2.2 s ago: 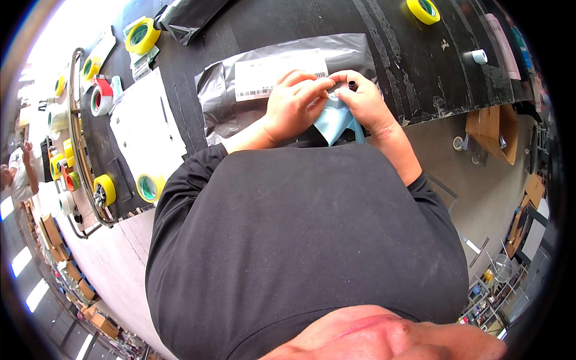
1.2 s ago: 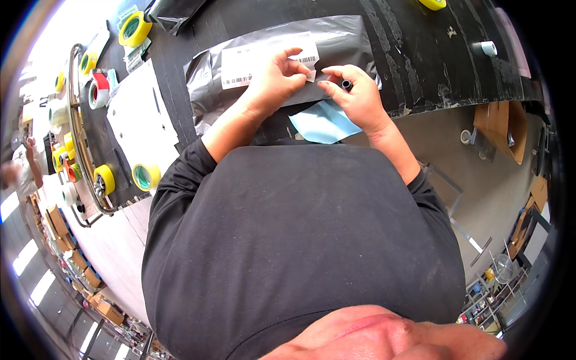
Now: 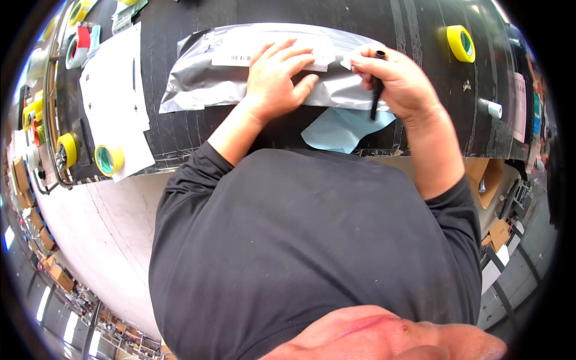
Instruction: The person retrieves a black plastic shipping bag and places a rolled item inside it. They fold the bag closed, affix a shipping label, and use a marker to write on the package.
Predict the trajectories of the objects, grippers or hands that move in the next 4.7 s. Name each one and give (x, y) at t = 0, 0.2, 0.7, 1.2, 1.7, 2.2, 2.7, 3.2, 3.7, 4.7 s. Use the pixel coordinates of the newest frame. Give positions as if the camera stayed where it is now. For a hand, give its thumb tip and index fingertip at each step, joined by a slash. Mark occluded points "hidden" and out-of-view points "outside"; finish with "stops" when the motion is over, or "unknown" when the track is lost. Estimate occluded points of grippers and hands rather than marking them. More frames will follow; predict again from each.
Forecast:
black marker pen: (377, 85) (344, 70) (141, 75) (153, 81) (152, 87) stops
small white label scrap: (347, 63) (334, 43) (332, 80) (333, 70) (335, 69) (330, 64) stops
left hand: (312, 76)/(312, 60) (330, 94)/(323, 72) (152, 93)/(145, 93) (157, 95)/(145, 96) (318, 103)/(325, 88) (311, 89)/(315, 86) (314, 90)/(316, 88) (314, 90)/(318, 88) (324, 92)/(325, 87) (325, 95)/(326, 88)
right hand: (355, 57)/(353, 64) (342, 43)/(337, 46) (338, 81)/(340, 81) (337, 71)/(341, 68) (340, 70)/(343, 67) (331, 61)/(336, 61) stops

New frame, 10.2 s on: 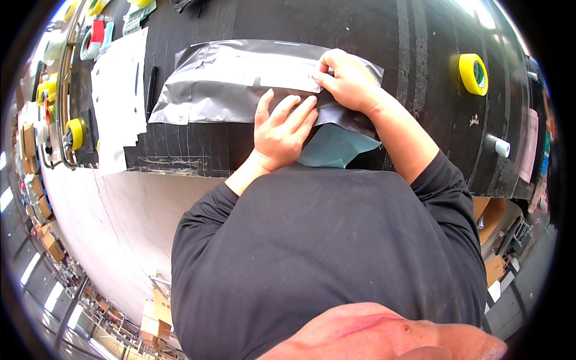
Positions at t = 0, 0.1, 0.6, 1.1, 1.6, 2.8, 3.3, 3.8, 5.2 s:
dark gray plastic shipping bag with two labels: (270, 83) (270, 82) (271, 81) (270, 81) (271, 86) (261, 80) (259, 91) (227, 65) (238, 64)
left hand: (307, 121)/(312, 112) (306, 121)/(312, 112) (307, 117)/(315, 103) (303, 121)/(308, 109) (297, 127)/(302, 117) (270, 105)/(272, 90) (270, 106)/(276, 89) (239, 88)/(239, 68) (322, 163)/(314, 155)
right hand: (315, 75)/(326, 71) (315, 75)/(326, 71) (314, 77)/(325, 73) (307, 86)/(322, 71) (309, 89)/(314, 64) (324, 104)/(315, 90) (336, 105)/(339, 65) (293, 82)/(304, 42) (292, 159)/(268, 148)

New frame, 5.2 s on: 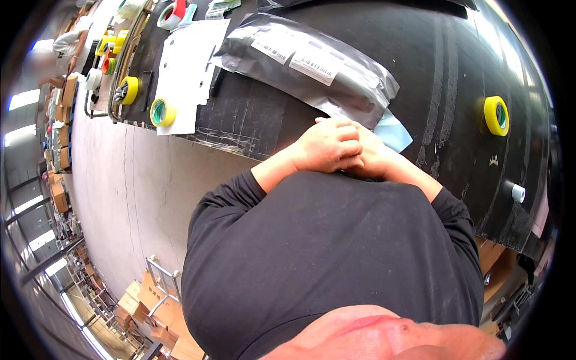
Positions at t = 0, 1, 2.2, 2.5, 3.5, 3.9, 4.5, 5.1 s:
dark gray plastic shipping bag with two labels: (308, 67) (307, 66) (303, 66) (304, 65) (304, 64) (304, 63) (308, 65) (319, 62)
left hand: (359, 162)/(354, 153) (320, 105)/(321, 106) (326, 120)/(327, 116) (331, 112)/(329, 111) (324, 140)/(326, 137) (324, 140)/(325, 137) (325, 138)/(327, 134) (337, 134)/(338, 130)
right hand: (333, 157)/(316, 140) (355, 104)/(352, 80) (348, 90)/(336, 78) (349, 89)/(336, 78) (347, 90)/(335, 76) (347, 90)/(338, 74) (347, 90)/(340, 74) (354, 92)/(345, 70)

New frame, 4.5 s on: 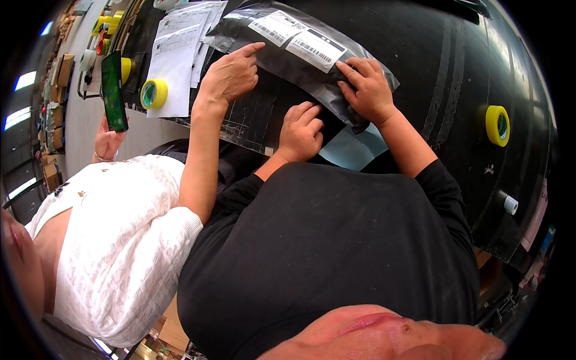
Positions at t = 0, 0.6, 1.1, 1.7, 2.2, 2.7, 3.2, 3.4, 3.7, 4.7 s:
dark gray plastic shipping bag with two labels: (304, 54) (317, 50) (329, 59) (341, 62) (331, 62) stops
black marker pen: (207, 62) (207, 62) (207, 62) (207, 62) (207, 62) (207, 62) (207, 62) (207, 62) (211, 58) (303, 92)
light blue label backing paper: (354, 148) (354, 148) (354, 148) (354, 148) (341, 113) (294, 124) hidden hidden hidden hidden
left hand: (317, 129)/(319, 126) (330, 126)/(331, 122) (276, 56)/(275, 42) (278, 70)/(272, 65) (273, 81)/(256, 58) (290, 151)/(293, 140) (193, 100)/(193, 94) (191, 101)/(191, 93) (195, 154)/(199, 145) (280, 121)/(270, 125)
right hand: (344, 82)/(338, 65) (352, 85)/(344, 61) (387, 90)/(381, 59) (418, 92)/(422, 84) (359, 127)/(380, 97) (307, 145)/(299, 139) (229, 78)/(221, 72) (229, 59)/(243, 55) (223, 64)/(235, 64) (314, 97)/(316, 97)

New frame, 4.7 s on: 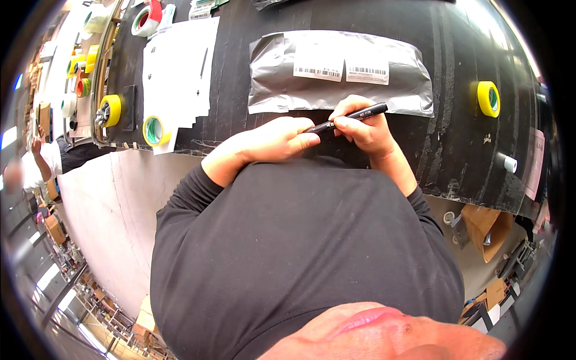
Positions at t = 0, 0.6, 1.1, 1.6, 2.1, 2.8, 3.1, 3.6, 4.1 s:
black marker pen: (353, 117) (418, 107) (402, 71) (411, 78) (393, 83) (379, 91) (359, 102) (339, 108) (332, 106)
black marker cap: (314, 130) hidden hidden hidden (267, 92) hidden hidden hidden hidden
left hand: (315, 140)/(302, 144) (274, 141)/(283, 136) (289, 142)/(295, 138) (281, 122)/(278, 125) (275, 97)/(275, 94) (308, 110)/(305, 130) (291, 97)/(295, 111) (295, 100)/(297, 115) (297, 101)/(297, 116)
right hand: (347, 114)/(347, 113) (418, 98)/(414, 89) (386, 72)/(397, 57) (395, 73)/(410, 56) (389, 78)/(385, 63) (376, 89)/(372, 77) (346, 100)/(346, 90) (324, 104)/(327, 98) (319, 100)/(321, 95)

